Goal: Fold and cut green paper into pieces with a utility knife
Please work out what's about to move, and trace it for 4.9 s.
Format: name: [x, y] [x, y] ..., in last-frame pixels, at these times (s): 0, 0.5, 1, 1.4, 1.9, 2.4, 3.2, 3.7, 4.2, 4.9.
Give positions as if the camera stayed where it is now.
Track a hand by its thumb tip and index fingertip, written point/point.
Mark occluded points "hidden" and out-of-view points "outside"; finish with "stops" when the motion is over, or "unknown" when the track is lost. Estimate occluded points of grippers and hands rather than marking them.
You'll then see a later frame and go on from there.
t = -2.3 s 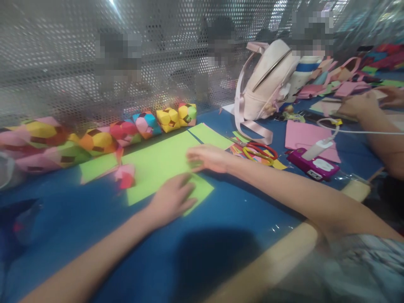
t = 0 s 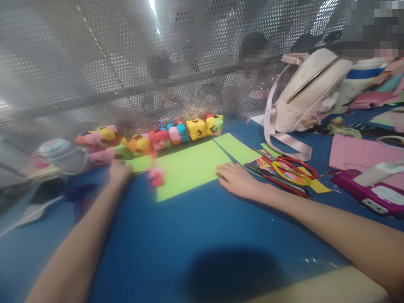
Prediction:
large green paper sheet: [191, 168] [191, 168] [192, 167] [190, 169] [191, 172] [193, 174] [195, 161] [204, 151] [221, 186] [230, 201]
pink and red folded paper: [156, 177] [156, 177] [150, 182] [144, 187] [136, 194] [137, 185] stops
right hand: [219, 178]/[216, 179] [219, 178]/[217, 178] [217, 177]/[221, 172] [224, 177]/[226, 180] [224, 182]/[233, 182] [231, 186]/[235, 184] [231, 158]/[229, 150] [244, 146]/[240, 142] [271, 134]/[265, 133] [217, 167]/[218, 173]

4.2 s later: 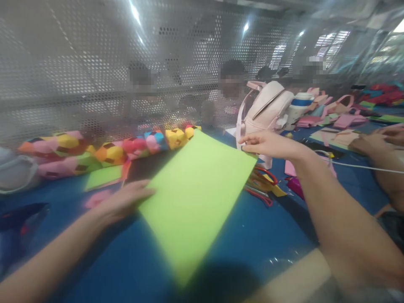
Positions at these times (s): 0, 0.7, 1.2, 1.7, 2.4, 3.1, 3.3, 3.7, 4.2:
large green paper sheet: [197, 198] [207, 213] [211, 203] [214, 221] [216, 221] [214, 223] [212, 222] [213, 224] [215, 221]
right hand: [241, 147]/[236, 146] [194, 178]/[195, 184] [200, 164]/[201, 164] [199, 173]/[195, 167] [192, 175]/[189, 179] [202, 229]/[197, 232] [203, 234]/[200, 238] [203, 238]/[205, 242] [204, 239]/[213, 243]

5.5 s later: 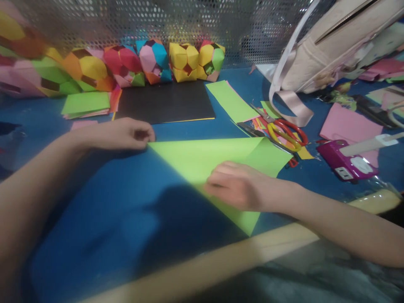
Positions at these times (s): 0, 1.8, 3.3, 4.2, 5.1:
large green paper sheet: [221, 171] [229, 172] [225, 182] stops
left hand: [147, 145]/[148, 144] [205, 199]/[202, 199] [225, 222]/[206, 206] [224, 223]/[207, 204] [221, 221]/[209, 201]
right hand: [208, 187]/[219, 195] [223, 194]/[225, 205] [168, 145]/[150, 150] [169, 148]/[153, 152] [167, 150]/[151, 150]

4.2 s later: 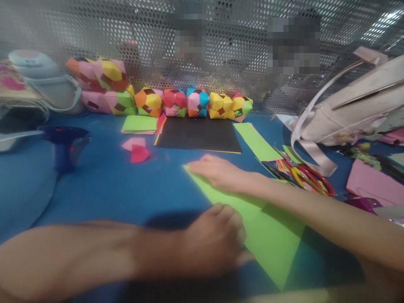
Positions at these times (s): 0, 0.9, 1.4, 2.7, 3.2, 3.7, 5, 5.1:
large green paper sheet: [256, 215] [256, 216] [255, 216] [254, 214] [255, 211] [255, 212] [249, 205] [249, 205]
left hand: [252, 264]/[232, 237] [249, 261]/[235, 233] [251, 262]/[234, 236] [249, 256]/[234, 236] [243, 242]/[231, 239] [227, 203]/[220, 211] [224, 211]/[220, 207] [224, 211]/[219, 207]
right hand: [202, 171]/[186, 171] [199, 172]/[184, 169] [200, 171]/[184, 168] [217, 170]/[206, 164] [233, 175]/[225, 171] [230, 180]/[224, 177] [285, 186]/[268, 177] [288, 186]/[272, 179]

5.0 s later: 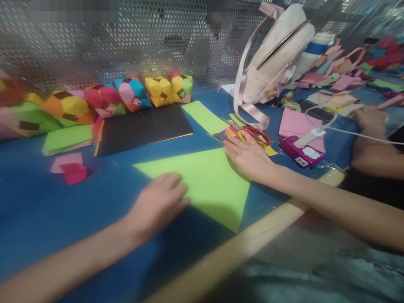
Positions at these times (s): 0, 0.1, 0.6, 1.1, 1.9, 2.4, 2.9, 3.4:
large green paper sheet: [208, 181] [209, 181] [213, 183] [213, 183] [210, 183] [209, 189] [209, 180] [213, 122]
left hand: [185, 196]/[182, 194] [185, 196]/[182, 194] [188, 191]/[181, 191] [190, 193]/[184, 164] [169, 172]/[157, 152] [161, 168]/[154, 150] [158, 157]/[156, 157] [125, 133]/[105, 84]
right hand: [233, 153]/[222, 150] [235, 152]/[225, 151] [191, 186]/[183, 167] [188, 192]/[181, 170] [203, 172]/[197, 155] [220, 161]/[212, 152] [223, 143]/[217, 138] [249, 146]/[239, 148]

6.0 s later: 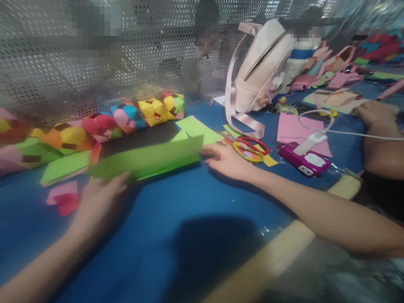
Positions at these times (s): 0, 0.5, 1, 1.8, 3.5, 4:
large green paper sheet: [155, 158] [165, 167] [188, 190] [179, 173] stops
right hand: [210, 163]/[195, 151] [209, 168]/[202, 169] [213, 164]/[205, 173] [208, 177]/[215, 182] [206, 183]/[231, 183] [212, 180]/[231, 180]

